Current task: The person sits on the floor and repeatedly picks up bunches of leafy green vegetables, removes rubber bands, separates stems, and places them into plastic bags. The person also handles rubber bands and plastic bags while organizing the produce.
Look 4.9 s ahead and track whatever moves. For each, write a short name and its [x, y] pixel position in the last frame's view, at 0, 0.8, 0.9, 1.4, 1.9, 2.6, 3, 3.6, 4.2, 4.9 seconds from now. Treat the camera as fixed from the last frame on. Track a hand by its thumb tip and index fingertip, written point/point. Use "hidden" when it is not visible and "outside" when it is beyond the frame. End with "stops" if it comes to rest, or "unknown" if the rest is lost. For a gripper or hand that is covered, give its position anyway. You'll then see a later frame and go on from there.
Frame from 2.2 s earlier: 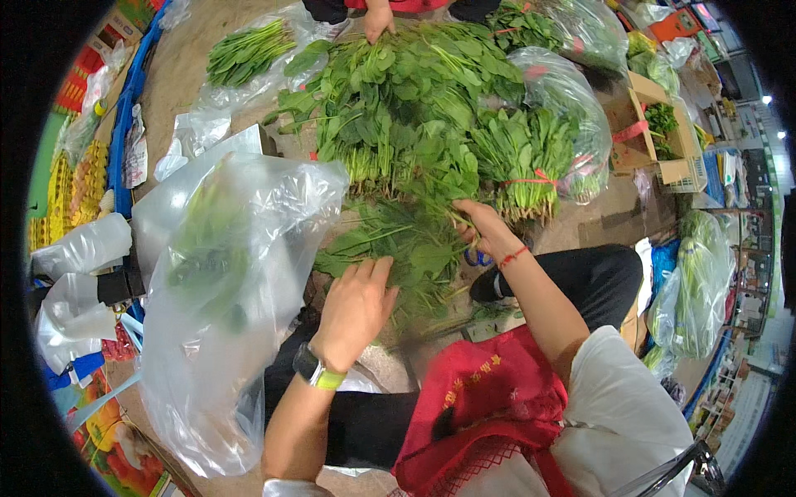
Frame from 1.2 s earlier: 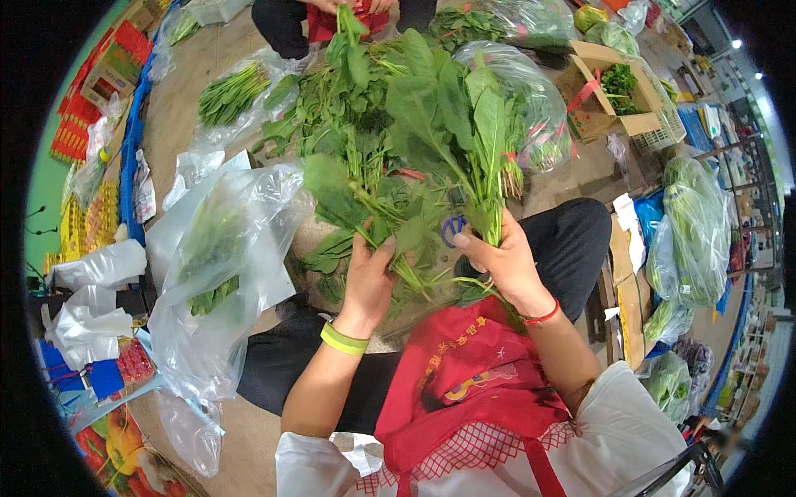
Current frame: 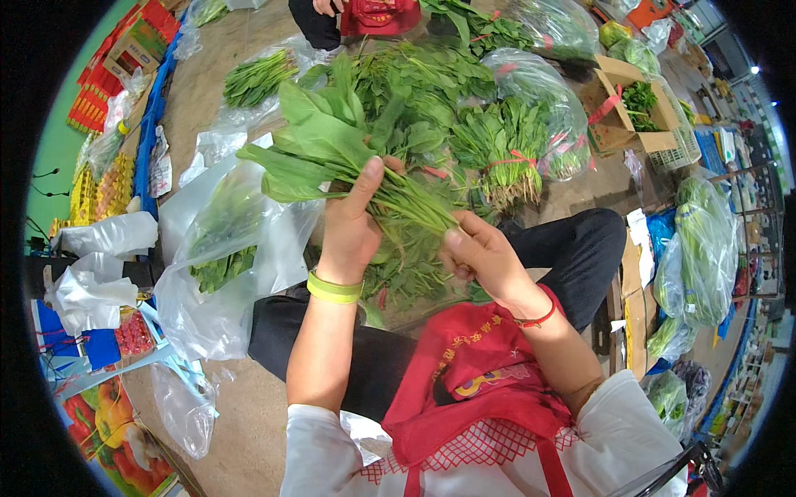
large bunch of spinach: [346, 162] [223, 207] [225, 213] [243, 208] [240, 207] [249, 197] [264, 197] [274, 188] [297, 185] [310, 172]
left hand: [373, 163]/[374, 146] [240, 213]/[238, 168] [242, 217]/[240, 169] [247, 207]/[249, 173] [272, 219]/[263, 161] [292, 216]/[281, 157] [292, 196]/[293, 161] [306, 212]/[305, 159] [354, 222]/[336, 159] [363, 229]/[348, 179]
right hand: [453, 225]/[432, 226] [358, 231]/[345, 205] [356, 228]/[346, 213] [419, 178]/[418, 164] [385, 233]/[348, 209] [391, 232]/[391, 197] [368, 228]/[360, 212] [452, 179]/[443, 175] [373, 267]/[371, 216] [387, 238]/[368, 236]

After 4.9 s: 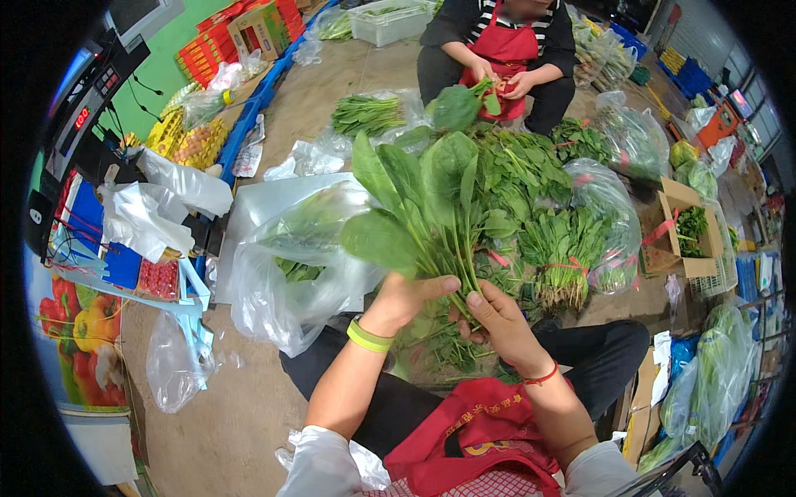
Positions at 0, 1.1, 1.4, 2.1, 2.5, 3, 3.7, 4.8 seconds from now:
large bunch of spinach: [429, 224] [414, 225] [419, 226] [461, 204] [461, 205] [434, 222] [421, 231] [414, 231]
left hand: [456, 282]/[455, 240] [442, 252]/[435, 235] [447, 254]/[442, 230] [434, 257]/[421, 228] [469, 272]/[482, 254] [470, 271]/[467, 246] [459, 261]/[457, 243] [408, 236]/[446, 226]
right hand: [472, 295]/[454, 290] [540, 277]/[532, 278] [493, 296]/[510, 261] [518, 280]/[518, 252] [514, 292]/[513, 264] [484, 302]/[499, 274] [499, 289]/[503, 280] [476, 298]/[477, 279]

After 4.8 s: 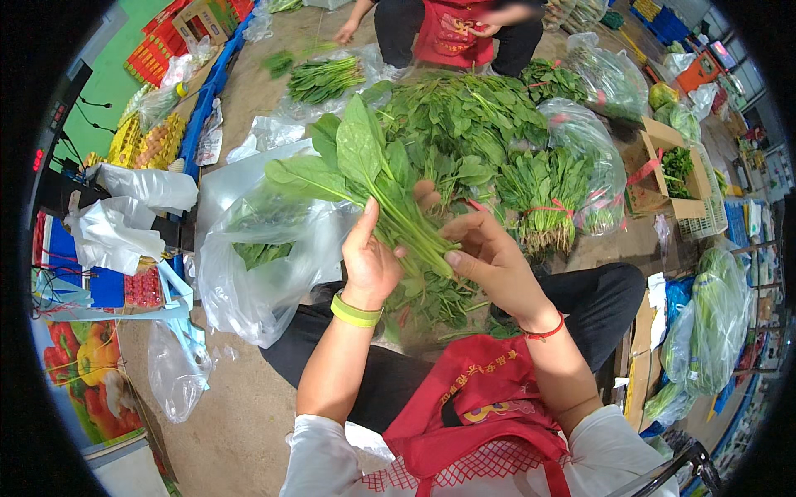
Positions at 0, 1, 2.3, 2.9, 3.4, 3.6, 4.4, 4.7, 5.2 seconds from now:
large bunch of spinach: [371, 189] [378, 193] [380, 193] [443, 164] [410, 169] [410, 179] [395, 185] [388, 178] [398, 192]
left hand: [365, 195]/[407, 177] [423, 221]/[416, 196] [442, 236]/[442, 209] [406, 221]/[407, 197] [434, 222]/[446, 203] [438, 233]/[446, 209] [416, 212]/[431, 203] [414, 209]/[426, 202] [414, 206]/[422, 202]
right hand: [451, 255]/[449, 233] [503, 212]/[504, 215] [465, 260]/[469, 216] [499, 239]/[478, 230] [487, 260]/[456, 261] [466, 263]/[436, 269] [487, 245]/[481, 230] [450, 257]/[461, 243] [469, 243]/[479, 232]

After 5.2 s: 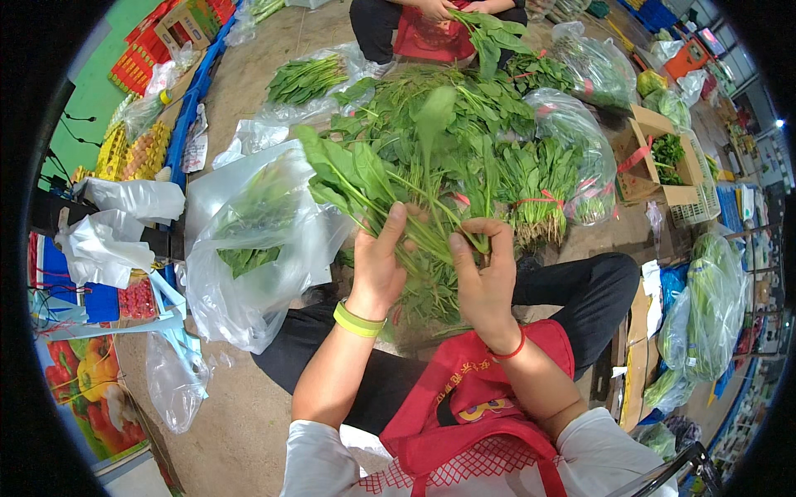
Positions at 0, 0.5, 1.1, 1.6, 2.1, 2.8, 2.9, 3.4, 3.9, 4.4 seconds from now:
large bunch of spinach: [379, 193] [371, 216] [427, 185] [364, 195] [392, 204] [360, 219] [241, 332] [235, 234] [229, 309] hidden
small bunch of spinach: hidden hidden hidden hidden hidden [195, 350] [185, 367] [179, 405] [215, 390] [317, 331]
large clear plastic bag: [255, 248] [255, 248] [255, 248] [255, 248] [255, 248] [255, 248] [244, 251] [245, 264] [249, 291] [249, 291]
left hand: [397, 206]/[405, 201] [378, 204]/[382, 200] [420, 218]/[429, 209] [414, 234]/[413, 203] [439, 254]/[423, 220] [260, 329]/[222, 341] [218, 349]/[200, 355] [181, 405]/[177, 394] [206, 390]/[228, 366] [362, 334]/[381, 308]
right hand: [455, 242]/[465, 230] [490, 236]/[516, 230] [501, 234]/[496, 218] [450, 291]/[436, 271] [404, 297]/[411, 229] [292, 283]/[279, 270] [268, 291]/[248, 291] [260, 199]/[260, 195] [350, 424]/[298, 367] [483, 305]/[473, 302]

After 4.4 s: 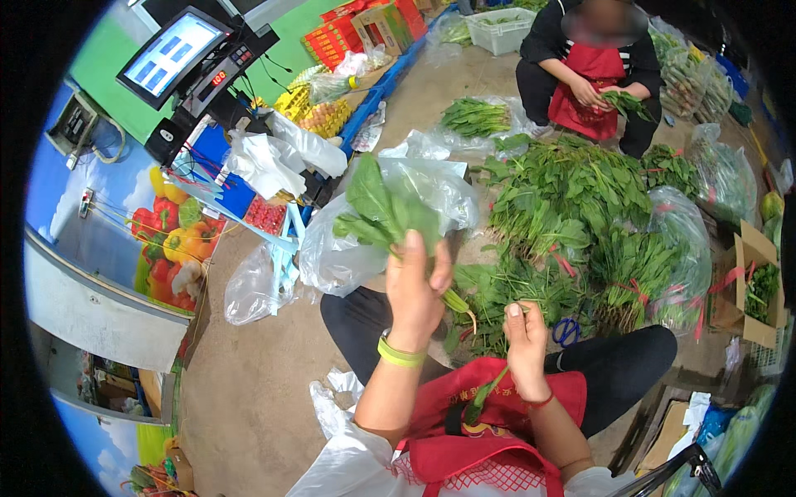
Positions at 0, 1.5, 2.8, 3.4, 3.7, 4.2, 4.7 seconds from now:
small bunch of spinach: [398, 224] [444, 244] [406, 254] [426, 233] [422, 251] [436, 256] [399, 272]
left hand: [417, 235]/[434, 235] [460, 269]/[451, 238] [410, 254]/[398, 229] [457, 281]/[435, 237] [450, 279]/[427, 231] [447, 287]/[434, 244] [395, 275]/[387, 235]
right hand: [513, 309]/[510, 307] [498, 301]/[503, 292] [556, 296]/[568, 284] [468, 314]/[469, 298] [468, 314]/[472, 296] [458, 240]/[461, 243] [577, 287]/[568, 282]

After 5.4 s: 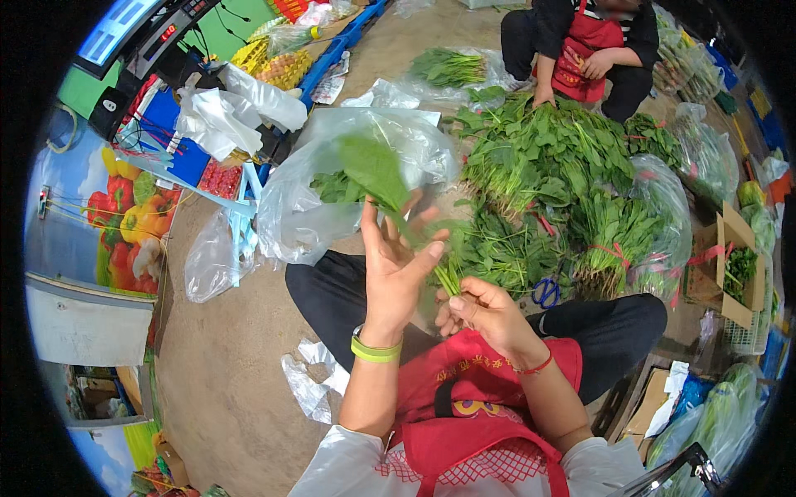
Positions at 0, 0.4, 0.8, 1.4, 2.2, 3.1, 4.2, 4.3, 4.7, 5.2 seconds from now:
small bunch of spinach: [400, 209] [400, 201] [408, 176] hidden hidden hidden hidden hidden hidden hidden
large clear plastic bag: [330, 184] [330, 184] [330, 184] [308, 193] [319, 200] stops
bunch of spinach: hidden hidden hidden hidden [515, 137] [514, 109] [496, 127] [492, 128] [488, 130] [461, 103]
left hand: [442, 249]/[382, 187] [420, 235]/[388, 191] [335, 247]/[259, 267] [229, 220]/[221, 212] [422, 224]/[427, 217] [474, 234]/[487, 217] [497, 192]/[517, 164] [493, 193]/[516, 163] [494, 195]/[514, 164] [486, 185]/[501, 155]
right hand: [455, 298]/[442, 296] [445, 301]/[432, 297] [419, 281]/[413, 272] [360, 137]/[355, 134] [506, 270]/[508, 268] [517, 192]/[517, 198] [503, 220]/[519, 208] [502, 219]/[514, 209] [511, 212]/[518, 208] [545, 227]/[552, 226]

